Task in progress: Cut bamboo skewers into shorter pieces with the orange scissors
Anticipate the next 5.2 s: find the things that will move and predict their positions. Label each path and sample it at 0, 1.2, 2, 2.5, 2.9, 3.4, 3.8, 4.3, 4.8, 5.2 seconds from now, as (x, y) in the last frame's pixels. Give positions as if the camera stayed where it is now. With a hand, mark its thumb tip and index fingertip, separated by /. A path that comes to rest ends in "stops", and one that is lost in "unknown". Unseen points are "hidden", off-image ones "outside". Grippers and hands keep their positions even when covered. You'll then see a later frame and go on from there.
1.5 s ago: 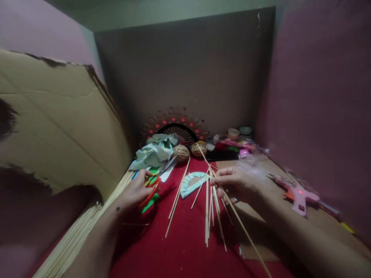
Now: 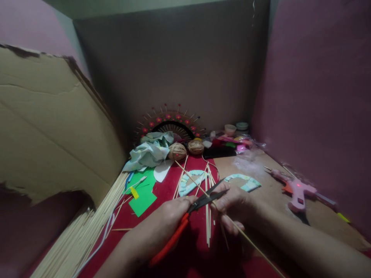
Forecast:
orange and yellow scissors: (188, 212) (176, 203) (177, 205) (167, 200) (170, 200) (175, 206) (177, 206) (177, 204) (158, 185) (160, 189)
bamboo skewer: (223, 212) (214, 195) (215, 197) (216, 196) (211, 192) (209, 194) (209, 199) (211, 196) (219, 191) (218, 199)
left hand: (192, 208)/(208, 210) (179, 213)/(180, 212) (179, 215)/(183, 210) (173, 205)/(175, 208) (174, 210)/(176, 205) (182, 204)/(191, 194) (179, 215)/(187, 207) (180, 216)/(180, 210) (164, 191)/(159, 181) (162, 194)/(159, 178)
right hand: (218, 207)/(215, 217) (202, 184)/(202, 188) (205, 189)/(205, 196) (208, 165)/(209, 168) (201, 177)/(200, 180) (197, 187)/(196, 196) (197, 193)/(197, 200) (198, 187)/(198, 194) (206, 178)/(206, 182) (202, 188)/(202, 195)

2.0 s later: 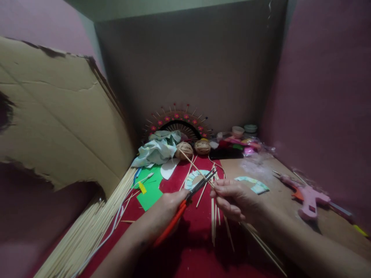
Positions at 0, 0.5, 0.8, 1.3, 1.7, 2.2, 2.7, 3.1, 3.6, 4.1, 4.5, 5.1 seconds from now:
orange and yellow scissors: (185, 202) (177, 196) (179, 196) (184, 202) (185, 202) (185, 201) (166, 182) (167, 186) (159, 195) stops
bamboo skewer: (223, 197) (222, 197) (218, 192) (217, 194) (217, 198) (219, 196) (227, 191) (226, 199) (224, 208) (220, 210) (220, 209) (226, 226)
left hand: (186, 212)/(190, 208) (181, 202)/(182, 204) (181, 206)/(182, 202) (189, 201)/(198, 193) (185, 212)/(193, 204) (186, 213)/(187, 207) (170, 187)/(166, 178) (169, 191)/(166, 175) (172, 177)/(172, 167) (196, 192)/(195, 188) (195, 191)/(194, 190) (195, 190)/(193, 196)
right hand: (213, 188)/(212, 195) (216, 166)/(216, 169) (209, 176)/(208, 179) (206, 186)/(204, 194) (206, 191)/(205, 198) (207, 186)/(206, 192) (215, 177)/(214, 182) (210, 187)/(209, 194) (205, 195)/(205, 202) (201, 202)/(205, 210) (203, 199)/(201, 207) (203, 195)/(201, 202)

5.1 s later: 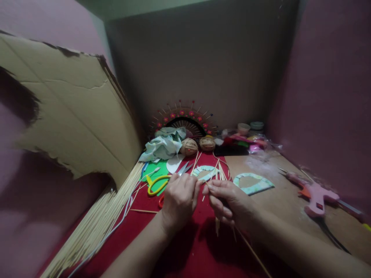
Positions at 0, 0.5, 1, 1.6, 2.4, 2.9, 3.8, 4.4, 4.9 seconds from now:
bamboo skewer: (229, 216) (242, 212) (228, 205) (220, 197) (219, 191) (209, 178) hidden hidden hidden
bamboo skewer: (195, 164) (195, 164) (195, 164) (188, 188) (221, 150) (209, 151) (215, 160) (212, 163) (232, 198)
left hand: (199, 183)/(197, 189) (210, 204)/(209, 211) unknown
right hand: (207, 187)/(205, 194) (224, 166)/(223, 169) (223, 169)/(223, 168) (223, 170)/(223, 168) (216, 176)/(211, 171) (209, 177)/(204, 176) (211, 175)/(204, 172) (209, 166)/(207, 176) (218, 178)/(218, 183)

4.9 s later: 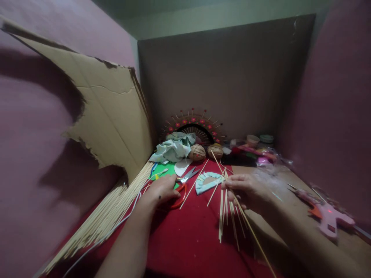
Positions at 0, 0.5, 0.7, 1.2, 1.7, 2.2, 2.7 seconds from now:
orange and yellow scissors: (177, 185) (189, 187) (197, 188) (210, 200) (211, 200) (213, 203) hidden
bamboo skewer: (238, 204) (246, 204) (251, 202) (245, 212) (243, 212) (243, 215) (241, 216)
right hand: (224, 183)/(224, 188) (233, 184)/(229, 189) (242, 185)/(236, 191) (238, 200)/(231, 207) (235, 202)/(231, 210) (236, 204)/(231, 215) (231, 201)/(228, 210)

